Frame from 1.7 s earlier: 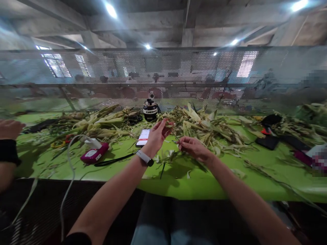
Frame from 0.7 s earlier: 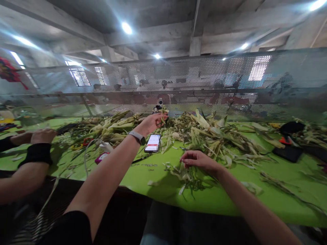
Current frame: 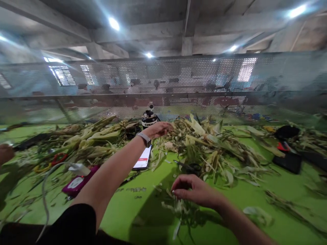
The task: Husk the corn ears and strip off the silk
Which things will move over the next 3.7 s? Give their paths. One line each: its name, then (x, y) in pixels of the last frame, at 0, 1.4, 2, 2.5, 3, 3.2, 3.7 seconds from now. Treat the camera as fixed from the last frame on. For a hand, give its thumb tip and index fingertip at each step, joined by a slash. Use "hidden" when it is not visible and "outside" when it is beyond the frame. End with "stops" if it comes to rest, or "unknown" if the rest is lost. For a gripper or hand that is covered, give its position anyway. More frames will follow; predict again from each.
pale corn husk leaf: (197, 127) (194, 126) (200, 116) (185, 120) (178, 142) (177, 144) (173, 149)
left hand: (173, 125)/(174, 123) (176, 162)/(181, 159) (174, 161)/(180, 160) (180, 158)/(178, 144) (173, 146)/(177, 142) (174, 146)/(177, 142) (175, 148)/(178, 146)
right hand: (173, 194)/(173, 193) (202, 132)/(201, 131) (208, 121)/(206, 124) (194, 126)/(192, 127) (184, 144)/(183, 146) (186, 145)/(186, 147) (183, 147)/(181, 146)

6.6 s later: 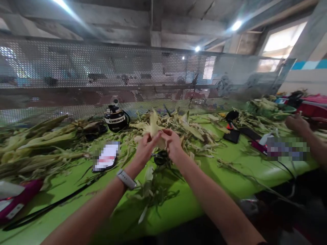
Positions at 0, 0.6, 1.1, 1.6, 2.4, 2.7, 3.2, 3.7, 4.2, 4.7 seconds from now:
pale corn husk leaf: (155, 130) (145, 140) (145, 145) (145, 141) (147, 146) (147, 146) (148, 146) (150, 142) (150, 141) (122, 138)
left hand: (160, 135)/(157, 135) (144, 145)/(142, 145) (128, 136)/(132, 143) (142, 148)/(140, 149) (146, 153)/(146, 154) (146, 153)/(146, 154) (146, 152)/(145, 155) (145, 151)/(143, 156) (144, 150)/(145, 152) (125, 141)/(125, 145)
right hand: (158, 131)/(162, 131) (145, 141)/(151, 144) (145, 144)/(153, 147) (144, 147)/(149, 146) (146, 154)/(149, 152) (146, 153)/(149, 153) (147, 151)/(149, 153) (151, 150)/(152, 151) (150, 149)/(150, 149) unknown

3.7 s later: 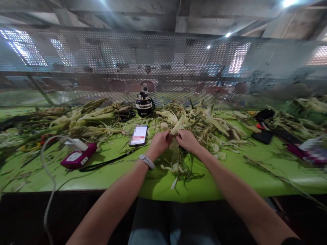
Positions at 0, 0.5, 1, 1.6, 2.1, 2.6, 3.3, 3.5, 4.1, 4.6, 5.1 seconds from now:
pale corn husk leaf: (176, 129) (176, 128) (153, 122) (176, 134) (176, 135) (175, 135) (175, 135) (174, 134) (171, 130) (160, 126) (175, 133)
left hand: (171, 136)/(169, 140) (170, 135)/(170, 137) (155, 125)/(155, 128) (175, 139)/(172, 137) (175, 139)/(173, 141) (176, 140)/(173, 141) (173, 139)/(171, 143) (172, 138)/(169, 143) (166, 133)/(166, 137) (163, 128)/(162, 131) (174, 137)/(172, 137)

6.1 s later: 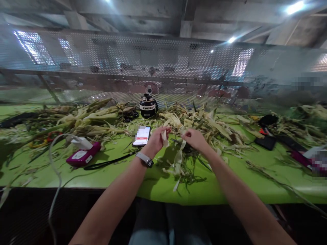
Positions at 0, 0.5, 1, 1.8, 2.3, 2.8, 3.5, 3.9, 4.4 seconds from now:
pale corn husk leaf: (165, 135) (170, 134) (174, 135) (176, 141) (175, 137) (160, 132) (177, 140) (180, 137) (176, 132)
left hand: (167, 128)/(168, 127) (165, 125)/(165, 129) (175, 134)/(172, 136) (177, 140)/(173, 140) (172, 139)/(174, 142) (157, 129)/(157, 132) (177, 135)/(174, 139) (183, 138)/(182, 138) (175, 133)/(172, 136)
right hand: (180, 137)/(185, 139) (172, 139)/(176, 142) (174, 138)/(177, 142) (175, 141)/(178, 142) (177, 138)/(175, 139) (218, 124)/(215, 126) (174, 137)/(180, 141) (176, 134)/(180, 136) (180, 132)/(181, 133)

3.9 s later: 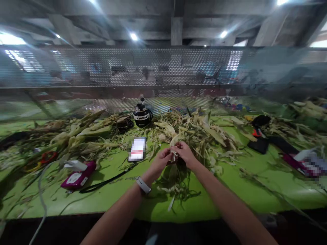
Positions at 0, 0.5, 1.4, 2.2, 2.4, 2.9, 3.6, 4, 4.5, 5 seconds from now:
pale corn husk leaf: (174, 150) (170, 145) (165, 148) (157, 158) (157, 158) (162, 151) (167, 145) (161, 144) (171, 146) (171, 147)
bundle of shredded husk strips: (174, 188) (174, 188) (174, 188) (174, 179) (173, 179) (168, 179) (170, 184) stops
left hand: (176, 153)/(176, 151) (169, 148)/(166, 149) (164, 143)/(165, 142) (159, 139)/(161, 143) (159, 139)/(161, 144) (167, 144)/(167, 146) (168, 146)/(170, 147) (160, 141)/(165, 146) (170, 145)/(173, 151) (170, 146)/(174, 153)
right hand: (170, 147)/(175, 147) (173, 145)/(175, 145) (168, 151)/(166, 153) (182, 156)/(175, 156) (179, 157)/(176, 157) (176, 144)/(174, 143) (168, 153)/(167, 151) (163, 161)/(157, 152) (172, 145)/(174, 145) (171, 145)/(172, 144)

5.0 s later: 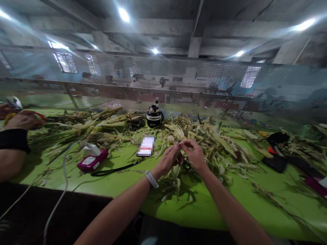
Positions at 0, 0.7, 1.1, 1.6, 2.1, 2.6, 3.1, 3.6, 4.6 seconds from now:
pale corn husk leaf: (180, 146) (177, 152) (179, 147) (182, 146) (205, 138) (186, 149) (193, 144) (192, 144) (179, 134)
bundle of shredded husk strips: (175, 181) (176, 180) (175, 181) (175, 180) (161, 169) (173, 177) (167, 174) (166, 172) (167, 167)
left hand: (180, 145)/(183, 152) (179, 144)/(182, 151) (178, 142)/(182, 159) (185, 152)/(184, 158) (171, 154)/(170, 160) (181, 145)/(188, 153) (187, 151)/(188, 159) (183, 150)/(182, 158) (173, 141)/(172, 145)
right hand: (181, 144)/(181, 144) (180, 147)/(180, 148) (180, 148)/(179, 148) (187, 140)/(188, 140) (224, 130)/(226, 133) (192, 138)/(192, 138) (198, 136)/(200, 137) stops

